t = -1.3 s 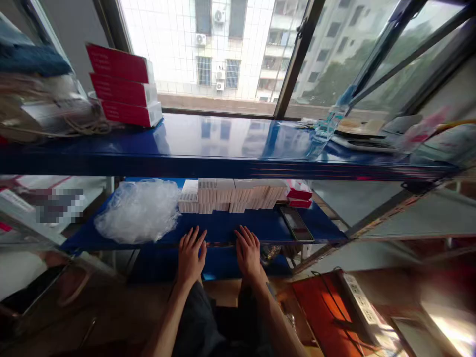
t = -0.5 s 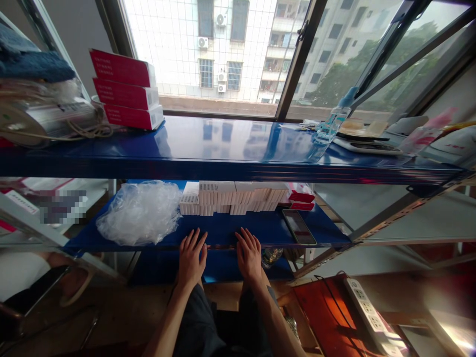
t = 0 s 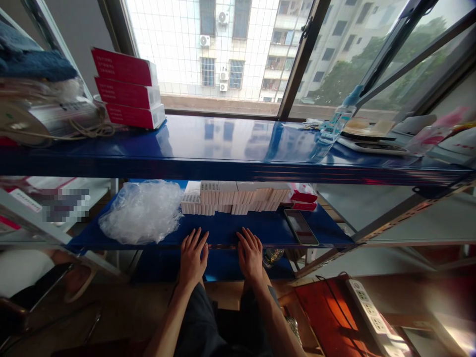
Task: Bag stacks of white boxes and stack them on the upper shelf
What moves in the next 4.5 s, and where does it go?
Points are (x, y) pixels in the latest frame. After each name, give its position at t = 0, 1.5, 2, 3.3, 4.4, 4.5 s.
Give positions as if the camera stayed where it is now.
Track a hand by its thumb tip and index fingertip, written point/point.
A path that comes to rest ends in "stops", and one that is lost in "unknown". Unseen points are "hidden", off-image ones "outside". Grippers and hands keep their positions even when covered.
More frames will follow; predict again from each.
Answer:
left hand: (206, 245)/(209, 232) (196, 238)/(202, 232) (136, 201)/(138, 201) (207, 219)/(230, 210) (220, 233)/(225, 229) (219, 234)/(224, 227)
right hand: (243, 244)/(237, 232) (234, 233)/(231, 232) (179, 210)/(175, 195) (254, 228)/(249, 223) (242, 239)/(237, 230) (244, 242)/(236, 229)

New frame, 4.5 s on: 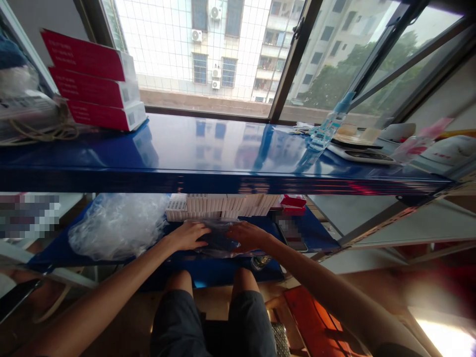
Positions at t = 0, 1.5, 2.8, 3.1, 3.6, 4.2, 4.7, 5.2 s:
clear plastic bag: (219, 238) (218, 235) (218, 282) stops
stack of white boxes: hidden (207, 219) hidden hidden hidden hidden hidden (213, 264)
left hand: (207, 243)/(212, 235) (203, 240)/(209, 239) (210, 239)/(208, 229) (204, 250)/(199, 212) (186, 246)/(196, 238) (192, 261)/(194, 229) (197, 247)/(192, 211) (201, 242)/(196, 216)
right hand: (232, 252)/(225, 238) (207, 203)/(219, 195) (249, 230)/(236, 224) (243, 247)/(234, 223) (252, 238)/(242, 226) (250, 259)/(248, 223) (246, 249)/(241, 211) (229, 245)/(227, 217)

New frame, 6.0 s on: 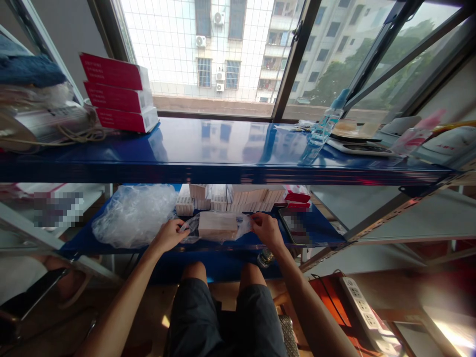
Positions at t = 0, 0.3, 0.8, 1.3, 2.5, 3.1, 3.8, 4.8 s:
clear plastic bag: (219, 229) (219, 220) (223, 227) (225, 230) (218, 232) (223, 229) (222, 228) (225, 224)
left hand: (192, 230)/(189, 229) (196, 212)/(194, 217) (223, 224)/(223, 213) (220, 211)/(223, 227) (220, 225)/(215, 227) (212, 220)/(217, 224) (209, 218)/(211, 225) (207, 229)/(201, 236)
right hand: (251, 221)/(248, 220) (247, 205)/(245, 202) (227, 215)/(217, 213) (222, 214)/(222, 215) (221, 218)/(218, 215) (217, 217)/(215, 214) (222, 209)/(224, 212) (236, 213)/(235, 214)

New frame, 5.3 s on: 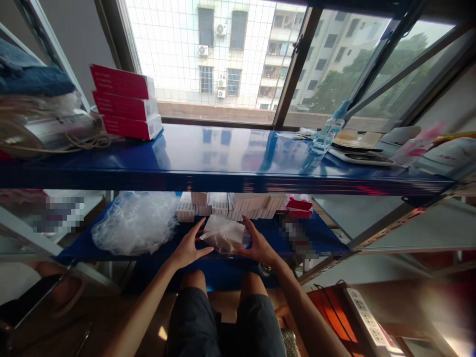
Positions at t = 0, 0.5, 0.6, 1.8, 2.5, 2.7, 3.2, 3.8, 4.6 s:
clear plastic bag: (225, 235) (232, 251) (238, 250) (277, 121) stops
stack of white boxes: (225, 235) (235, 259) (245, 264) (282, 123) (278, 128) stops
clear plastic bag: hidden hidden hidden hidden hidden hidden hidden (189, 250) (238, 244)
left hand: (212, 247)/(205, 218) (211, 258)/(214, 231) (212, 257)/(214, 225) (277, 146)/(273, 136) (210, 235)/(215, 232) (200, 245)/(204, 239) (141, 233)/(138, 222) (220, 257)/(227, 256) (222, 273)/(233, 265)
right hand: (236, 247)/(242, 216) (251, 272)/(251, 238) (259, 272)/(260, 232) (269, 135)/(296, 120) (221, 226)/(220, 230) (212, 230)/(212, 235) (211, 236)/(210, 239) (224, 223)/(224, 212) (257, 226)/(254, 218)

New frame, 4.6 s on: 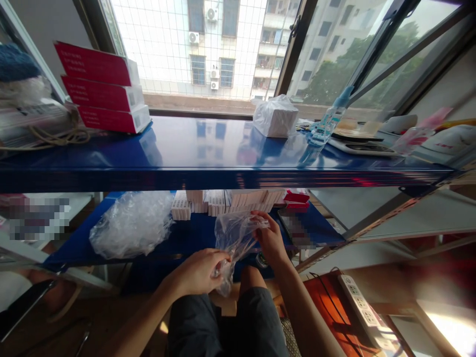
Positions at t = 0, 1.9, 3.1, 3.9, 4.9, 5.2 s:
clear plastic bag: (237, 243) (223, 232) (219, 233) (221, 233) (224, 246) (224, 246)
stack of white boxes: hidden hidden hidden hidden (235, 202) (225, 220)
left hand: (221, 274)/(232, 264) (213, 240)/(216, 241) (207, 227)/(207, 230) (207, 229)/(212, 224) (209, 206)/(209, 193) (204, 219)/(204, 204)

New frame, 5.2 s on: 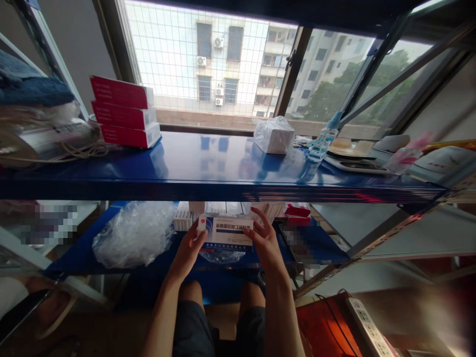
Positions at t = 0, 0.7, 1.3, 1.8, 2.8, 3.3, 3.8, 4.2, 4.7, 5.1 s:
clear plastic bag: (222, 254) (222, 254) (222, 254) (222, 254) (221, 242) (222, 232) (222, 240) (220, 248) (216, 247) (214, 250)
stack of white boxes: (226, 231) (226, 249) (232, 239) (227, 235) (221, 232) (221, 232) (220, 240) (218, 251) stops
left hand: (206, 229)/(206, 214) (209, 265)/(202, 234) (213, 258)/(202, 225) (207, 235)/(204, 229) (199, 236)/(197, 235) (206, 215)/(206, 218) (209, 222)/(209, 214) (226, 227)/(222, 238) (220, 222)/(223, 235) (220, 232)/(222, 231)
right hand: (245, 227)/(250, 209) (240, 258)/(246, 227) (252, 254)/(257, 222) (250, 235)/(249, 223) (244, 235)/(247, 232) (243, 209)/(243, 214) (241, 218)/(243, 213) (224, 224)/(211, 214) (224, 227)/(224, 231) (219, 236)/(222, 238)

